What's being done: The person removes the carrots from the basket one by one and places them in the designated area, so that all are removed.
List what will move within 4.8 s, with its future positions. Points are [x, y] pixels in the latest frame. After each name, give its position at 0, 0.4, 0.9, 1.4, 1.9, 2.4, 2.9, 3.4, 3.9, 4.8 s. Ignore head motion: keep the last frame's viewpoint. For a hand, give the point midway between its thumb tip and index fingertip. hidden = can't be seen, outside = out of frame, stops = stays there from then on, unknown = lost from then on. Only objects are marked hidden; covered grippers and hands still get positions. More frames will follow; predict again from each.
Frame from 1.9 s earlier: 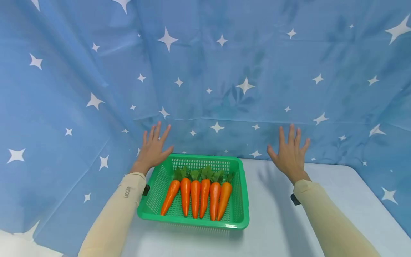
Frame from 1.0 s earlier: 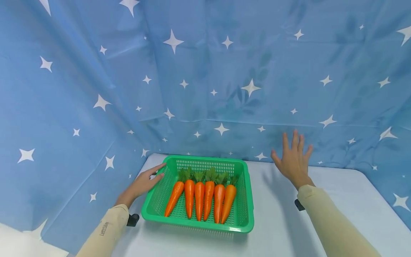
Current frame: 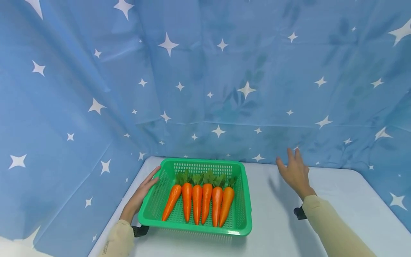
right hand: [287, 153] [284, 151] [266, 147] [245, 149] [229, 159] [226, 167] [223, 180] [220, 187] [221, 190] [220, 186]

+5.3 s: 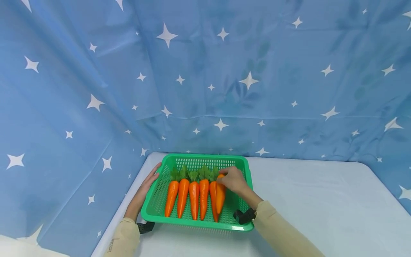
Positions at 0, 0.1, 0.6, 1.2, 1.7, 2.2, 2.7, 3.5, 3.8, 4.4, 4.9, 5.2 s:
yellow-orange carrot: [220, 193] [220, 191] [229, 185] [251, 180] [269, 183] [276, 193] [272, 200] [265, 206] stops
right hand: [221, 177] [220, 176] [228, 169] [248, 161] [265, 163] [272, 173] [268, 181] [263, 188] [265, 186] [269, 172] [269, 161] [265, 154]

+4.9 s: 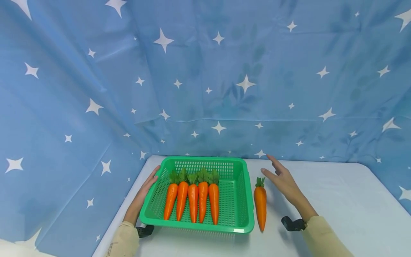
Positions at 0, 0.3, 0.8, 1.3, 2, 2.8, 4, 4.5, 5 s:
right hand: [268, 162] [263, 156] [255, 151] [238, 150] [223, 153] [216, 160] [211, 177] [210, 186] [211, 190]

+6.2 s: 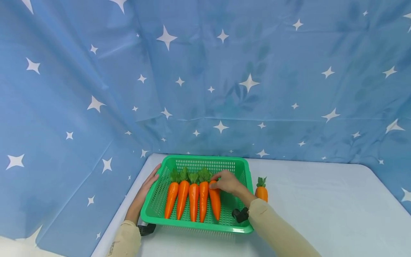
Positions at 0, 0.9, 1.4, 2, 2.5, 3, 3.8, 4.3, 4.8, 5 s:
orange carrot: [215, 198] [216, 189] [224, 186] [245, 185] [263, 193] [274, 200] [281, 207] [278, 208] stops
right hand: [213, 185] [214, 175] [223, 170] [244, 168] [262, 175] [274, 182] [281, 189] [278, 191] stops

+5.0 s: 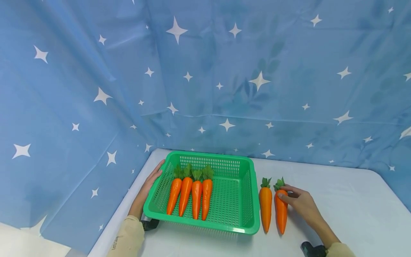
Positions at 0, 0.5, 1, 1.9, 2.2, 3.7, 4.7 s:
right hand: [283, 192] [282, 189] [289, 181] [286, 163] [278, 158] [233, 148] [215, 158]

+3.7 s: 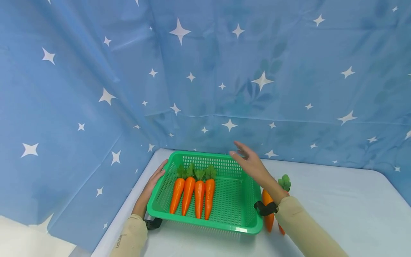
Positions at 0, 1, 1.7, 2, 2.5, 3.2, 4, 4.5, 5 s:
right hand: [236, 147] [218, 158] [211, 167] [210, 173] [208, 179] [208, 183] [209, 183] [208, 181] [212, 177]

